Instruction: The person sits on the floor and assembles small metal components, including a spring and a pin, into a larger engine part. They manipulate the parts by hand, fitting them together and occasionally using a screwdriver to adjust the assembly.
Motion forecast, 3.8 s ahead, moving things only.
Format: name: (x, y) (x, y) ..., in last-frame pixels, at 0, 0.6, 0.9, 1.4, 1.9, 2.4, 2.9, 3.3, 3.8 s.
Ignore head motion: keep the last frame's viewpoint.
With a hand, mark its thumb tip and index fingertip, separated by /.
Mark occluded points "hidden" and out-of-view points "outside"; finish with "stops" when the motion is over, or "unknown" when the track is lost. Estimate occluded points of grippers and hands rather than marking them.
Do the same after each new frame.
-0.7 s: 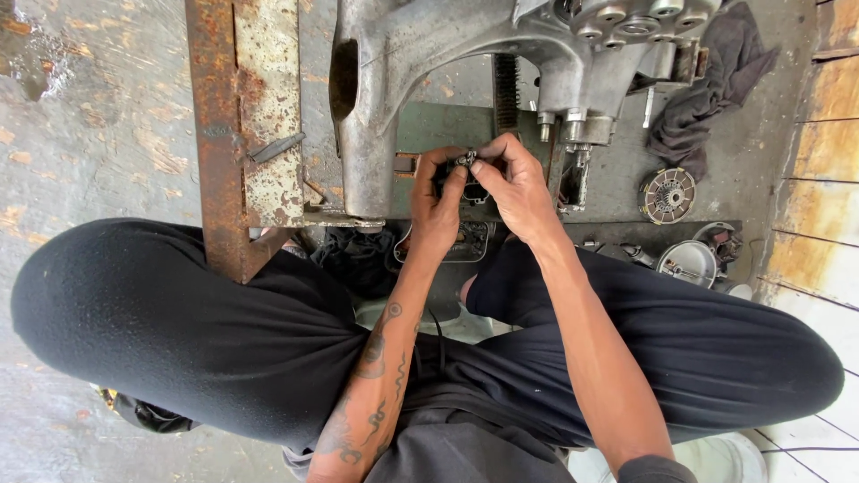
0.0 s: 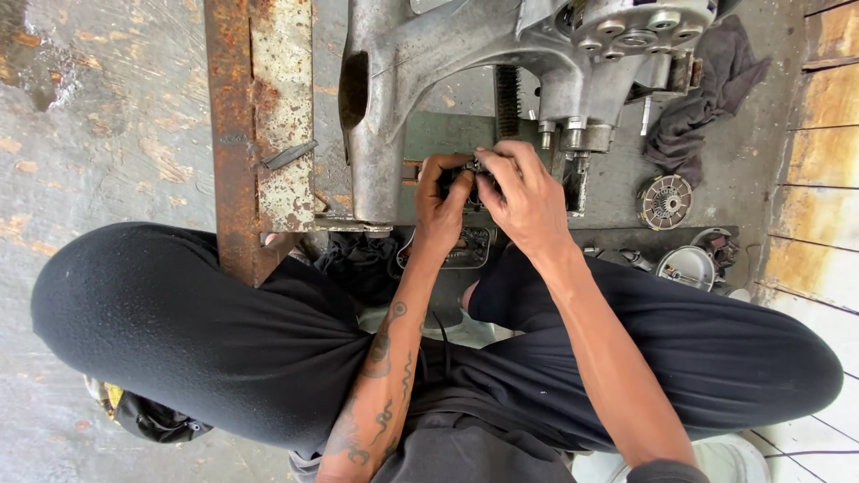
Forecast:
right hand: (483, 177)/(483, 149) (480, 173)/(482, 152) (479, 176)/(481, 153) (476, 179)/(478, 154) (477, 180)/(478, 154) (485, 174)/(480, 153) (477, 172)/(480, 169) (473, 173)/(479, 167) (476, 172)/(477, 147)

